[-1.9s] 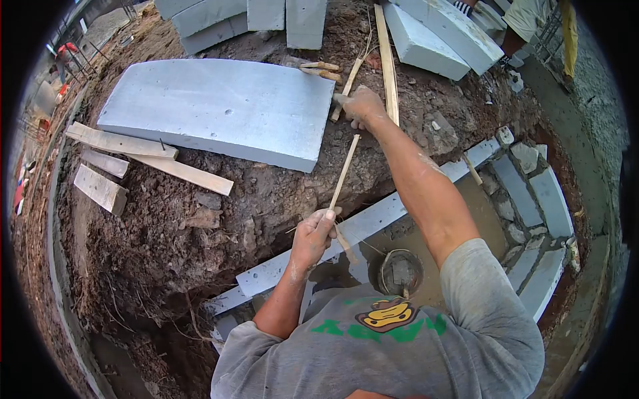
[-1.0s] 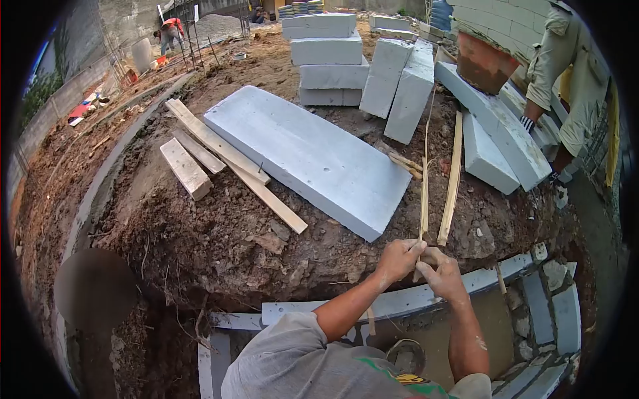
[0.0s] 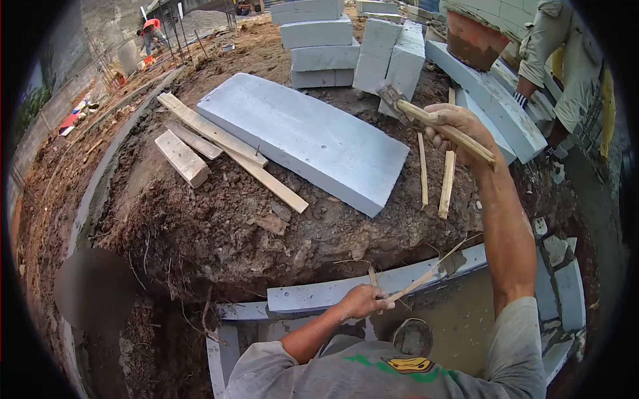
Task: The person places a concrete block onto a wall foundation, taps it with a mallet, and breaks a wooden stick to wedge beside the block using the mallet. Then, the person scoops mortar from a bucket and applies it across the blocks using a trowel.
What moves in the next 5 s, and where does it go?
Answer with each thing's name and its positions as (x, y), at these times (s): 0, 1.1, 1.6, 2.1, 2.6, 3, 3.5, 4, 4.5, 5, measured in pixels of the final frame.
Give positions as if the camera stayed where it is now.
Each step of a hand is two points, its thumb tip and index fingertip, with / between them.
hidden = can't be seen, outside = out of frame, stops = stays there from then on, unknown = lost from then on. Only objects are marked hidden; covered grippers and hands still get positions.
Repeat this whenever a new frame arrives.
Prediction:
wooden stick with a dangling splinter: (404, 291) outside stops
mallet with a wooden handle: (429, 121) outside outside outside outside outside outside outside outside outside
left hand: (393, 304)/(383, 304) outside outside outside outside outside outside outside stops
right hand: (436, 117)/(429, 117) outside outside outside outside outside outside outside outside outside

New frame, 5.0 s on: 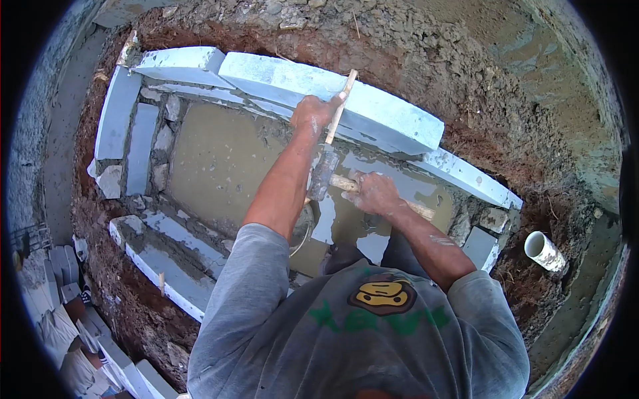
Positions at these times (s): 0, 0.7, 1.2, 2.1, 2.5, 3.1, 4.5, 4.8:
mallet with a wooden handle: (354, 187) (349, 188) (350, 194) (351, 177) (362, 166) (346, 229) (346, 213) (360, 161)
right hand: (349, 196)/(355, 181) (339, 200)/(347, 183) (343, 202)/(350, 188) (345, 190)/(351, 176) (355, 173)/(362, 158) (343, 238)/(345, 223) (344, 215)/(348, 196) (352, 171)/(361, 153)

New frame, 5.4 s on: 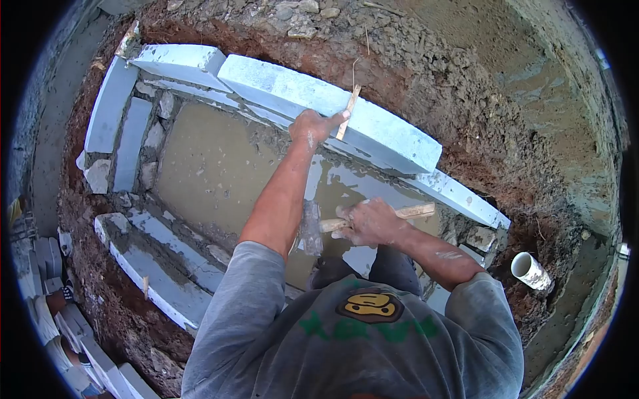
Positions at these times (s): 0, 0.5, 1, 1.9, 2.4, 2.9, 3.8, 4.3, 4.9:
mallet with a wooden handle: (345, 222) (353, 218) (359, 192) (371, 172) (372, 165) (368, 173) (383, 245) (391, 252) (395, 254)
left hand: (351, 119)/(317, 131) (350, 117)/(319, 129) (349, 115)/(316, 130) (351, 114)/(318, 126) (350, 117)/(316, 128) (350, 112)/(317, 125) (340, 108)/(320, 126) (331, 113)/(326, 128) (349, 120)/(343, 138)
right hand: (343, 222)/(350, 203) (353, 217)/(356, 200) (350, 205)/(359, 187) (360, 194)/(367, 178) (366, 181)/(373, 167) (359, 183)/(371, 169) (378, 252)/(388, 242) (384, 257)/(394, 246) (389, 259)/(401, 250)

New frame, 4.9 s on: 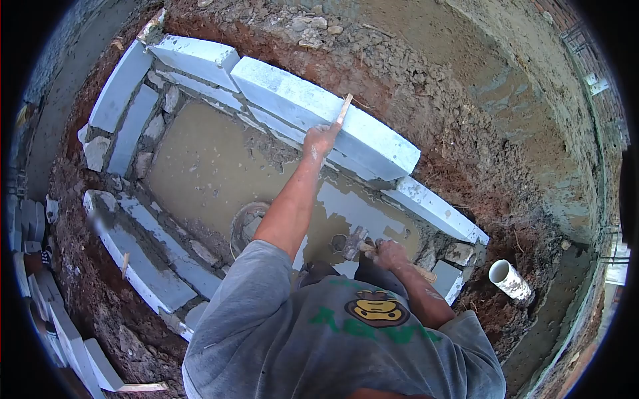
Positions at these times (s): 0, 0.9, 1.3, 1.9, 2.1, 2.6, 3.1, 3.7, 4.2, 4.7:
mallet with a wooden handle: (373, 251) (376, 250) (384, 253) (380, 251) (380, 250) (386, 253) (358, 229) (147, 364) outside outside
left hand: (340, 121)/(333, 139) (341, 122)/(333, 134) (346, 127)/(340, 140) (342, 121)/(332, 129) (343, 122)/(338, 131) (345, 120)/(337, 133) (250, 214)/(256, 222) (213, 331)/(222, 326) (212, 303)/(218, 300) (243, 241)/(247, 245)
right hand: (367, 255)/(379, 248) (370, 253)/(382, 247) (376, 255)/(388, 249) (371, 251)/(384, 245) (371, 251)/(384, 245) (378, 254)/(390, 250) (353, 236)/(360, 233) (152, 386)/(148, 379) (211, 300)/(209, 291) (393, 267)/(400, 267)

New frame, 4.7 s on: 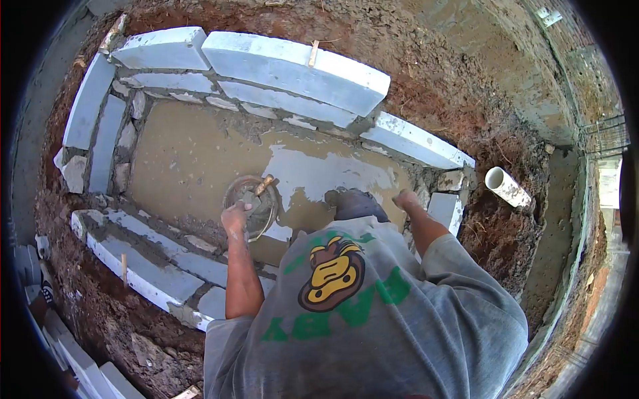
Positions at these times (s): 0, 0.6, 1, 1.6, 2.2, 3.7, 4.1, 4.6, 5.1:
trowel with a wooden handle: (256, 196) (256, 196) (256, 196) (246, 201) (249, 200) (261, 211) (244, 206) (239, 216) (249, 201)
left hand: (241, 197)/(246, 203) (240, 229)/(242, 232) (238, 245)/(239, 250) (242, 238)/(249, 243) (241, 241)/(248, 237) stops
right hand: (393, 196)/(399, 196) (341, 163)/(347, 161) (322, 183)/(323, 176) (258, 192)/(255, 187) (254, 189)/(252, 185) (276, 210)/(277, 208) (254, 197)/(250, 192) (247, 205)/(246, 205) (259, 194)/(255, 188)

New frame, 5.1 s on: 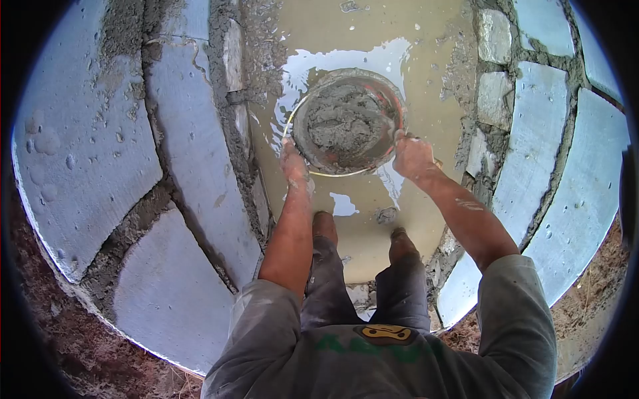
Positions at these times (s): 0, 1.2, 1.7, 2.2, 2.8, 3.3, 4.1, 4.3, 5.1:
trowel with a wooden handle: (373, 135) (348, 149) (354, 143) (445, 281) (484, 313) (483, 306) (496, 311) (487, 321) (486, 311)
left hand: (283, 141)/(296, 140) (298, 143)/(304, 140) (290, 143)/(296, 140) (388, 176)/(378, 173) (491, 273)/(486, 272) (505, 273)/(508, 268) (496, 259)/(497, 267) (498, 259)/(500, 265) (504, 280)/(497, 266)
right hand: (394, 155)/(398, 140) (356, 174)/(358, 173) (364, 183)/(365, 181) (428, 318)/(428, 314) (470, 332)/(473, 330) (466, 325)/(470, 324) (492, 318)/(487, 317) (485, 327)/(479, 325) (478, 326)/(467, 324)

